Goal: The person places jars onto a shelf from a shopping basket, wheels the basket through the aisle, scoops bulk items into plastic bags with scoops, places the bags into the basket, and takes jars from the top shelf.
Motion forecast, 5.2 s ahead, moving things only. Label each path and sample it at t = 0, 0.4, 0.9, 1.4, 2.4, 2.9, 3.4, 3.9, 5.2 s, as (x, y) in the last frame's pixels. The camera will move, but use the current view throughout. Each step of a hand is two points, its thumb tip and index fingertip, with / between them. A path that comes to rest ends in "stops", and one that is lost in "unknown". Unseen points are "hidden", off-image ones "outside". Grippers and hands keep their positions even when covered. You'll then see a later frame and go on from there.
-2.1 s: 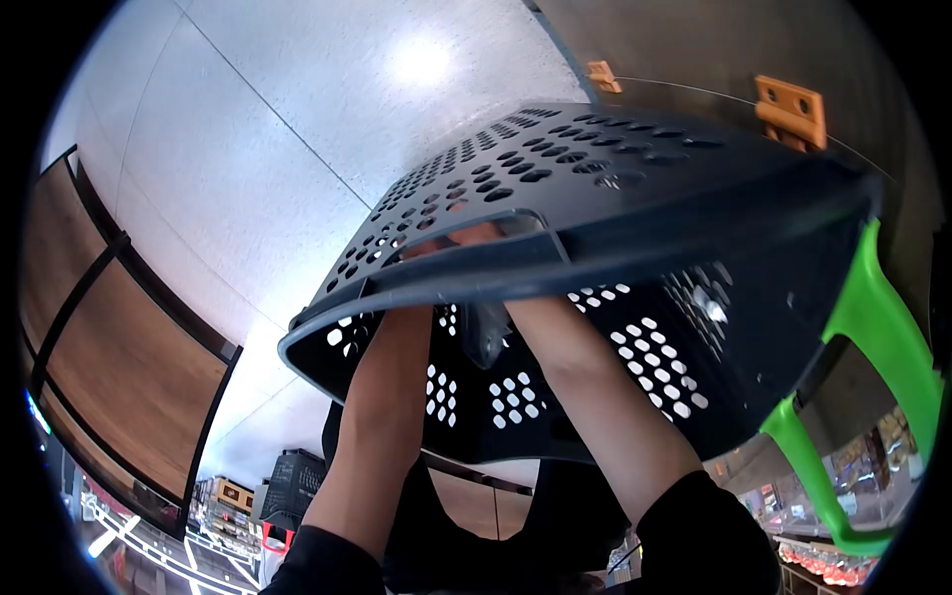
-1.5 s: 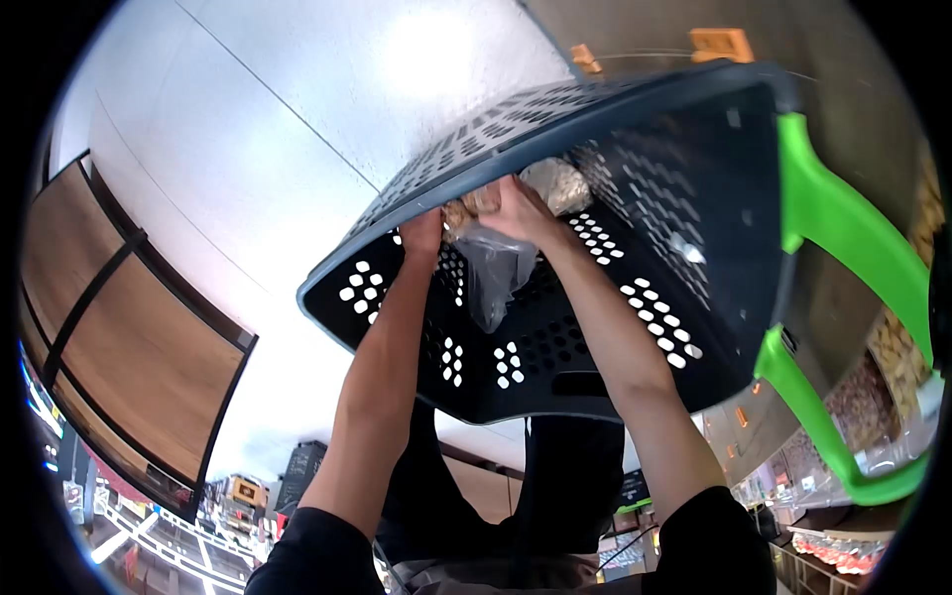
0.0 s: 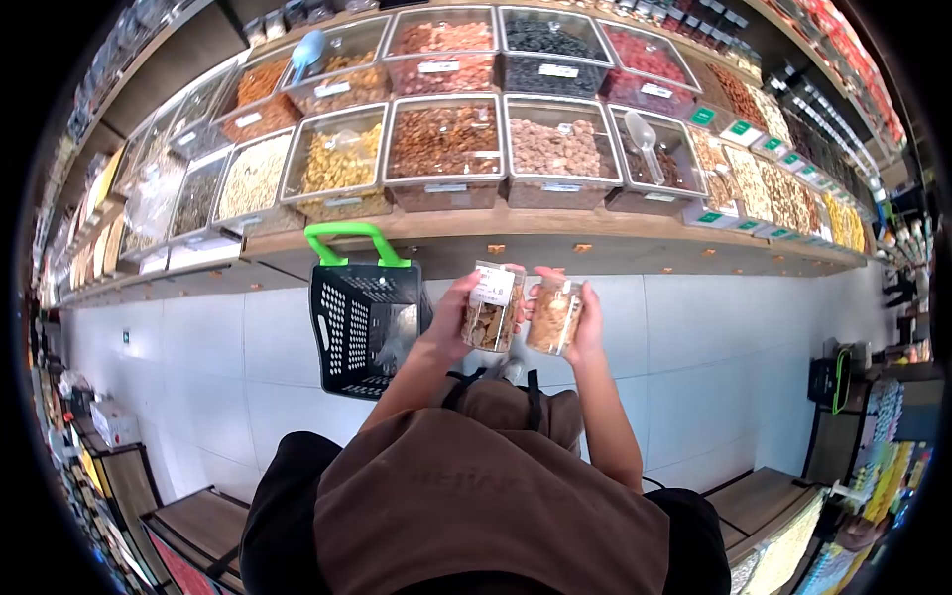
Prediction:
black shopping basket with green handle: (366, 324) (366, 324) (366, 324) (366, 324) (366, 324) (366, 324) (366, 324) (366, 324) (404, 343)
clear labeled jar of brown snacks: (491, 308) (507, 265) (510, 108) (604, 63) outside outside outside hidden hidden
clear jar of pale tan snacks: (555, 315) (576, 291) (573, 125) (638, 74) outside outside outside hidden hidden
left hand: (472, 269)/(516, 272) (493, 228)/(523, 248) (506, 86)/(516, 97) (606, 52)/(604, 53) outside outside (552, 36)/(551, 39) (454, 235)/(461, 239) (476, 330)/(475, 328)
right hand: (588, 282)/(538, 272) (601, 268)/(568, 270) (597, 112)/(562, 117) (635, 72)/(626, 70) outside outside (641, 50)/(640, 44) (608, 84)/(608, 80) (553, 277)/(543, 268)

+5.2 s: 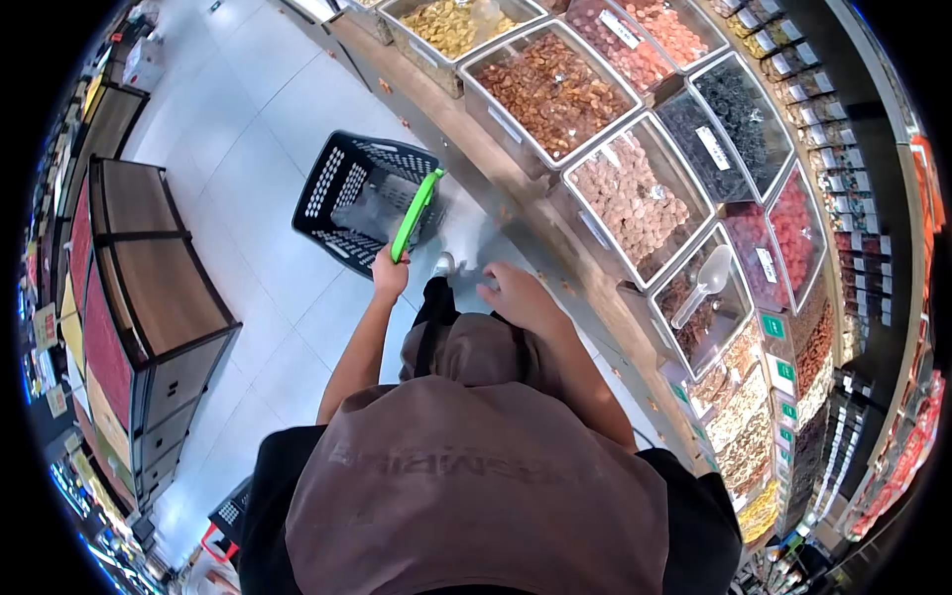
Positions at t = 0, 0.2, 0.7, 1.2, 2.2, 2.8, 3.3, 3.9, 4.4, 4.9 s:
black shopping basket with green handle: (367, 204) (394, 199) (391, 197) (350, 177) (308, 78) (268, 58) (239, 50) (232, 24) (226, 17) (215, 18)
left hand: (401, 256)/(403, 253) (403, 273)/(407, 271) (408, 292)/(397, 291) (391, 267)/(384, 267) (324, 169)/(319, 173) (296, 125)/(293, 132) (266, 99)/(266, 105) (245, 79)/(245, 86) (236, 65)/(236, 70) (228, 50)/(227, 57)
right hand: (480, 291)/(487, 275) (465, 281)/(460, 233) (439, 267)/(438, 262) (418, 239)/(421, 234) (349, 142)/(352, 140) (312, 93)/(316, 92) (281, 69)/(286, 67) (258, 52)/(264, 51) (248, 41)/(253, 39) (240, 31)/(246, 29)

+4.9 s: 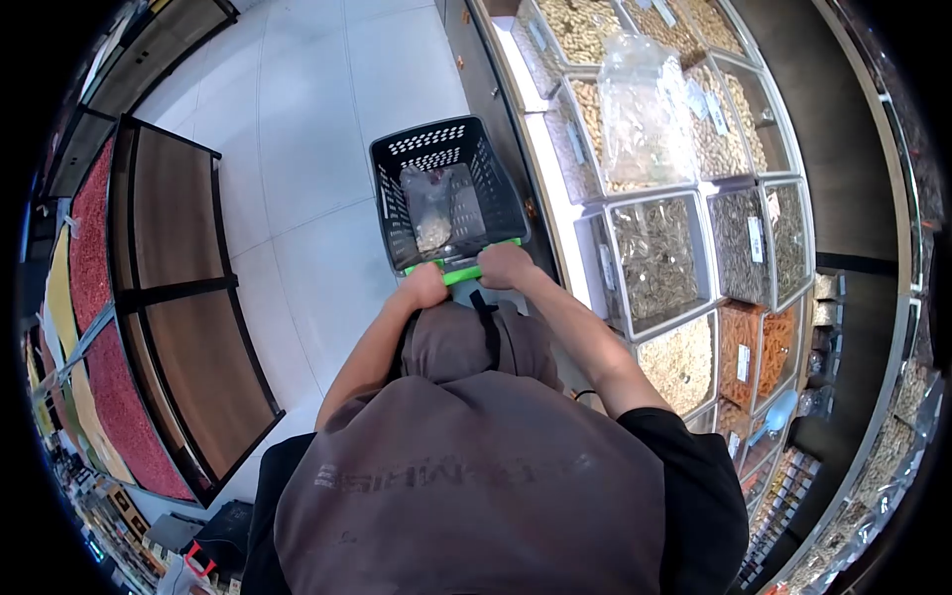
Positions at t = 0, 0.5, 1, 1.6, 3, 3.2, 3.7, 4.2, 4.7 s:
black shopping basket with green handle: (448, 196) (426, 152) (419, 99) (419, 47) outside outside outside outside outside
left hand: (447, 286)/(438, 288) (425, 241)/(416, 241) (414, 180)/(405, 183) (402, 115)/(395, 118) (378, 25)/(371, 30) (378, 16)/(372, 22) outside outside outside
right hand: (487, 280)/(493, 273) (464, 228)/(474, 225) (449, 168)/(461, 165) (441, 96)/(447, 95) (407, 11)/(415, 13) (408, 1)/(414, 3) outside outside outside

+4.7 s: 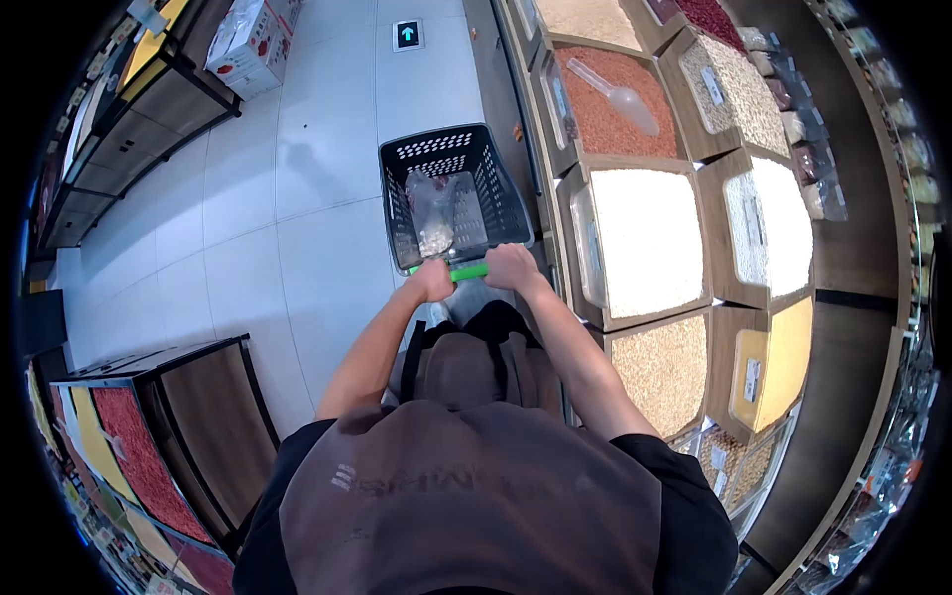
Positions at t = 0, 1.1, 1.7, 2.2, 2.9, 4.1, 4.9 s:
black shopping basket with green handle: (454, 199) (433, 59) (429, 7) outside outside outside outside
clear plastic bag for white beans: (433, 223) (433, 223) (433, 223) (433, 223) (433, 223) (433, 223) (419, 29)
left hand: (451, 284)/(443, 284) (414, 79)/(408, 81) (407, 5)/(402, 10) outside outside (378, 0)/(378, 6) (397, 30)/(380, 39)
right hand: (491, 275)/(497, 269) (450, 63)/(456, 63) outside outside outside outside (419, 33)/(429, 27)

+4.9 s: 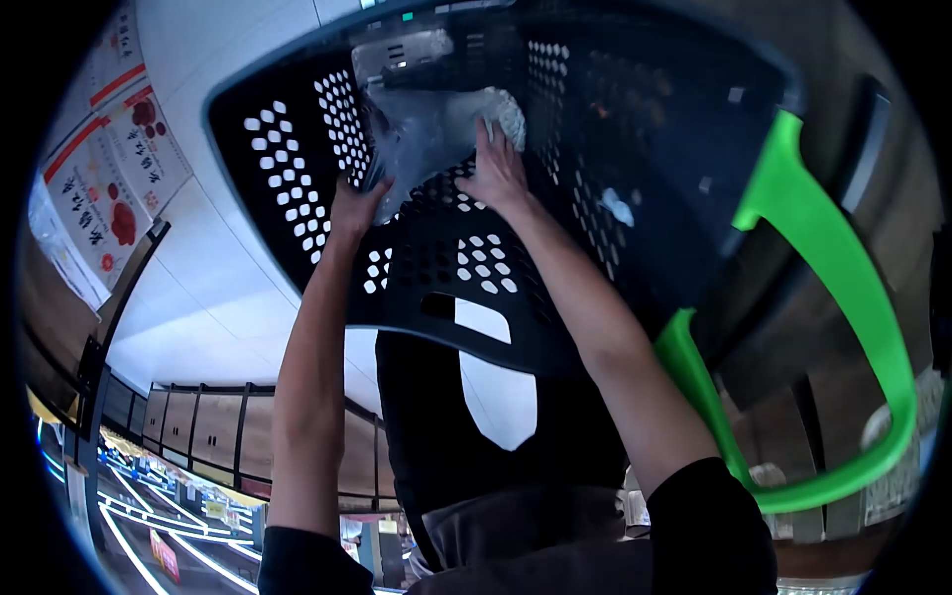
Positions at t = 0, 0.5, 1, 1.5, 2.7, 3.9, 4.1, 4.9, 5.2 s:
clear plastic bag for white beans: (454, 131) (450, 156) (482, 549) hidden outside (830, 571) (831, 574) (854, 535) (853, 545)
left hand: (392, 180)/(350, 176) (427, 215)/(413, 189) (451, 438)/(462, 402) outside outside (837, 572)/(824, 567) unknown
right hand: (462, 181)/(483, 124) (470, 196)/(470, 192) outside/(515, 578) outside outside (797, 582)/(808, 565) (801, 579)/(810, 567) (820, 545)/(824, 536) (826, 558)/(831, 552)

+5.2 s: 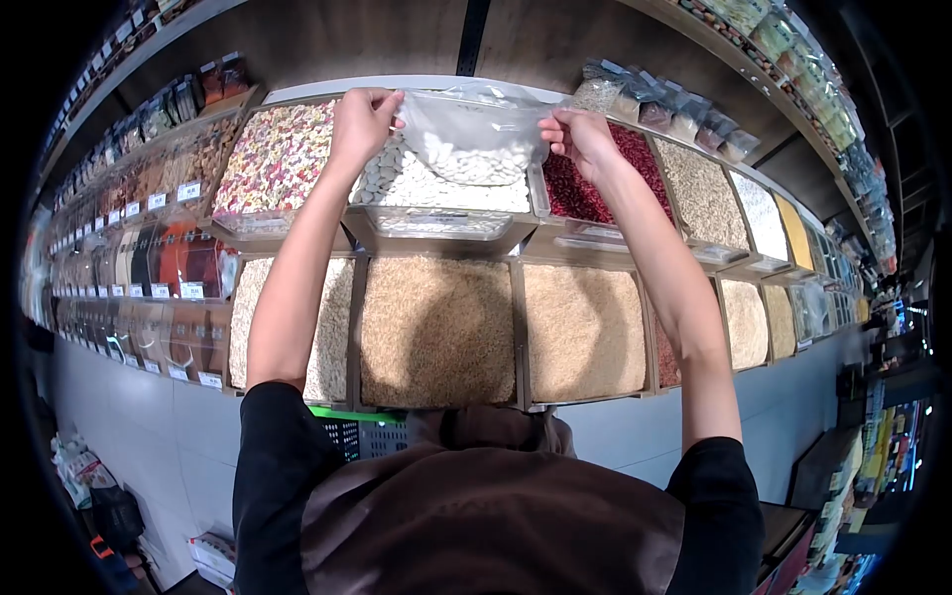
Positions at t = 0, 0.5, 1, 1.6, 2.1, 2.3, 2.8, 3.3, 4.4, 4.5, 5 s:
clear plastic bag for white beans: (472, 140) (475, 96) (474, 74) (357, 46) (397, 180) (412, 192) (418, 201) (415, 207) (426, 348) (421, 381) (511, 494)
translucent plastic scoop: (534, 151) (534, 151) (534, 151) (534, 151) (528, 150) (524, 150) (515, 147) (498, 138) (485, 167) (485, 167) hidden
left hand: (402, 94)/(399, 105) (396, 23)/(396, 38) outside (110, 115)/(136, 79) (289, 280)/(298, 274) (324, 291)/(325, 278) (330, 291)/(335, 283) (322, 296)/(329, 289) (329, 453)/(372, 429) (364, 452)/(378, 418) (466, 526)/(474, 515)
right hand: (558, 114)/(548, 116) (567, 49)/(554, 52) outside (546, 63)/(552, 83) (525, 186)/(541, 187) (520, 190)/(539, 191) (510, 187)/(530, 189) (500, 170)/(517, 180) (481, 340)/(472, 332) (480, 362)/(471, 355) (545, 455)/(538, 458)

